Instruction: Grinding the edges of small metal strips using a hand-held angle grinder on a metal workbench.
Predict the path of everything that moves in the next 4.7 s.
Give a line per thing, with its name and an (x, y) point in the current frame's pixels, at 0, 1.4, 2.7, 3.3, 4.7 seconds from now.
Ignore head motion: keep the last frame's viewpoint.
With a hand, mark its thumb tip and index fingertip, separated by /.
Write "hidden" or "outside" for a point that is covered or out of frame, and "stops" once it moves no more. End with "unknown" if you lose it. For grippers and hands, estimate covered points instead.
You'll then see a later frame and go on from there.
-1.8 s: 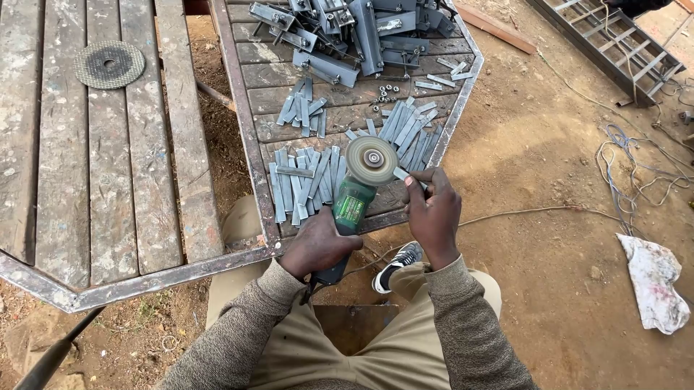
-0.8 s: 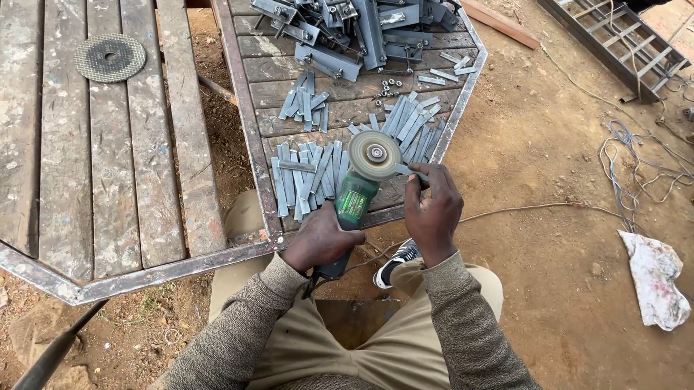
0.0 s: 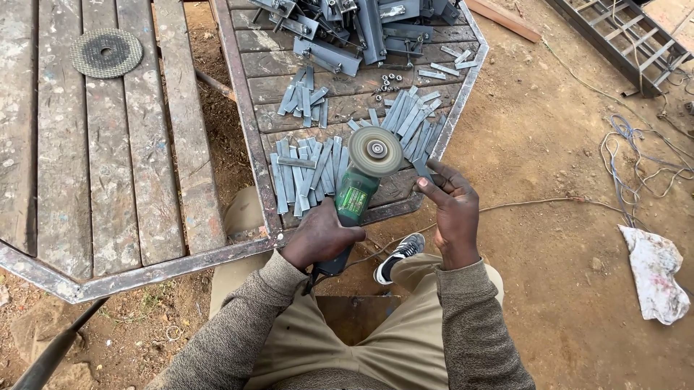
small flat metal strip: (424, 172) (403, 184) (413, 171) (413, 167) (409, 187)
right hand: (418, 180)/(429, 161) (402, 183)/(405, 190) (421, 168)/(424, 177) (419, 162)/(421, 173) (418, 182)/(419, 191)

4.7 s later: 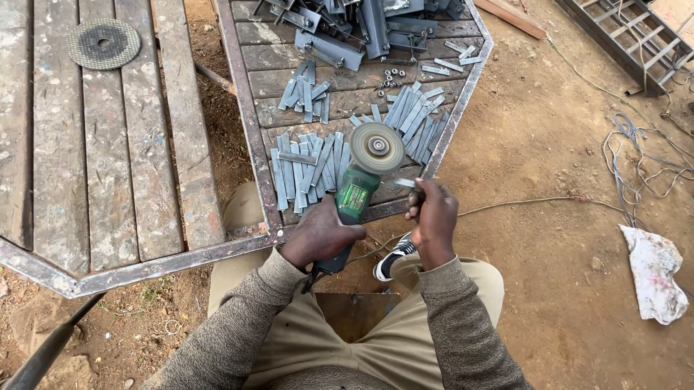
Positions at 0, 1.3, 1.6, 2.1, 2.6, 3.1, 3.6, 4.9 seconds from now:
small flat metal strip: (410, 184) (409, 166) (411, 163) (411, 163) (410, 173) (417, 165) (415, 169) hidden
right hand: (419, 179)/(420, 189) (419, 169)/(408, 162) (421, 165)/(410, 161) (421, 166)/(412, 161) (418, 173)/(412, 167) (425, 167)/(420, 165) (421, 168)/(419, 168) (377, 122)/(394, 121)

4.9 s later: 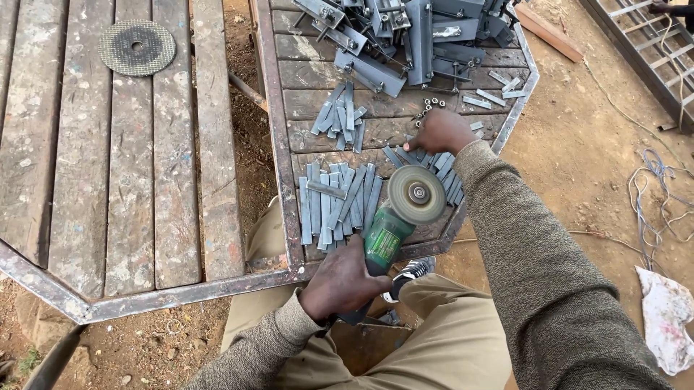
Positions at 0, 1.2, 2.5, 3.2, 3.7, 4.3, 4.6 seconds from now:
small flat metal strip: (413, 145) (452, 202) (433, 228) (465, 220) (455, 224) (438, 221) (442, 222)
right hand: (408, 149)/(425, 149) (451, 199)/(452, 200) (426, 234)/(427, 235) (477, 218)/(476, 225) (450, 216)/(455, 205) (437, 216)/(441, 217) (438, 219)/(445, 219)

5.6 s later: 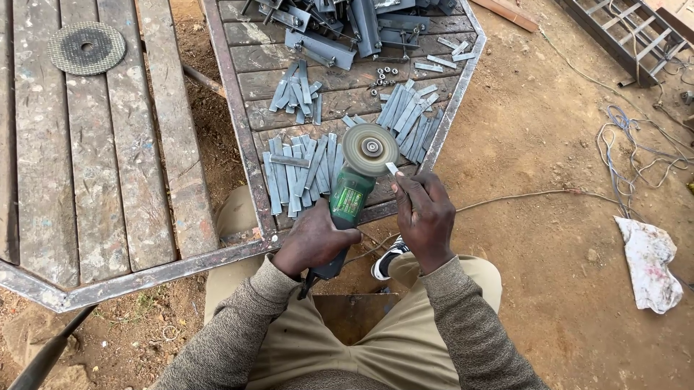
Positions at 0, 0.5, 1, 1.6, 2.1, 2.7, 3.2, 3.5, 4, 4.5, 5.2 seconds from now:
small flat metal strip: (397, 173) (407, 181) (408, 170) (400, 172) (410, 180) (406, 172) (399, 182) (405, 170) (399, 175) (425, 171) (409, 171)
right hand: (397, 184)/(398, 177) (413, 188)/(412, 184) (412, 174)/(406, 176) (399, 185)/(399, 178) (416, 184)/(415, 180) (412, 171)/(407, 173) (409, 173)/(405, 174) (412, 168)/(410, 162) (401, 176)/(400, 173) (420, 175)/(417, 175) (413, 173)/(414, 172)

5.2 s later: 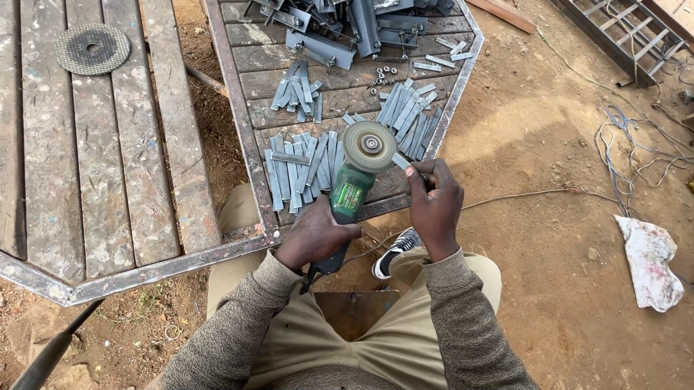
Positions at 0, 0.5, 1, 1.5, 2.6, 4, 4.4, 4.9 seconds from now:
small flat metal strip: (407, 166) (403, 163) (400, 177) (409, 171) (414, 164) (410, 158) (405, 165) (413, 144)
right hand: (411, 167)/(412, 167) (407, 170)/(408, 169) (402, 181)/(405, 183) (424, 172)/(422, 176) (425, 154)/(421, 162) (416, 156)/(413, 159) (411, 161)/(411, 173) (420, 144)/(416, 152)

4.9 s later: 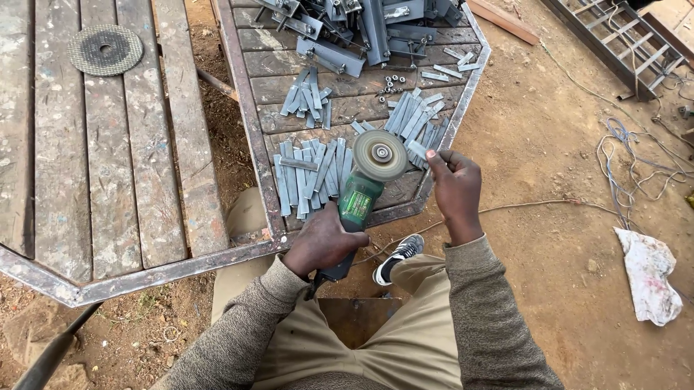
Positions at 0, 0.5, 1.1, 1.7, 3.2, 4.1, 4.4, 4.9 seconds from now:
small flat metal strip: (423, 153) (354, 90) (320, 94) stops
small flat metal strip: (369, 127) (369, 127) (376, 133) (412, 96) (422, 178) (420, 153) stops
right hand: (430, 153)/(425, 161) (356, 81)/(358, 84) (369, 134)/(378, 126) (408, 99)/(414, 87) (430, 179)/(426, 176) (425, 139)/(422, 156) (414, 142)/(418, 155) (422, 146)/(417, 166)

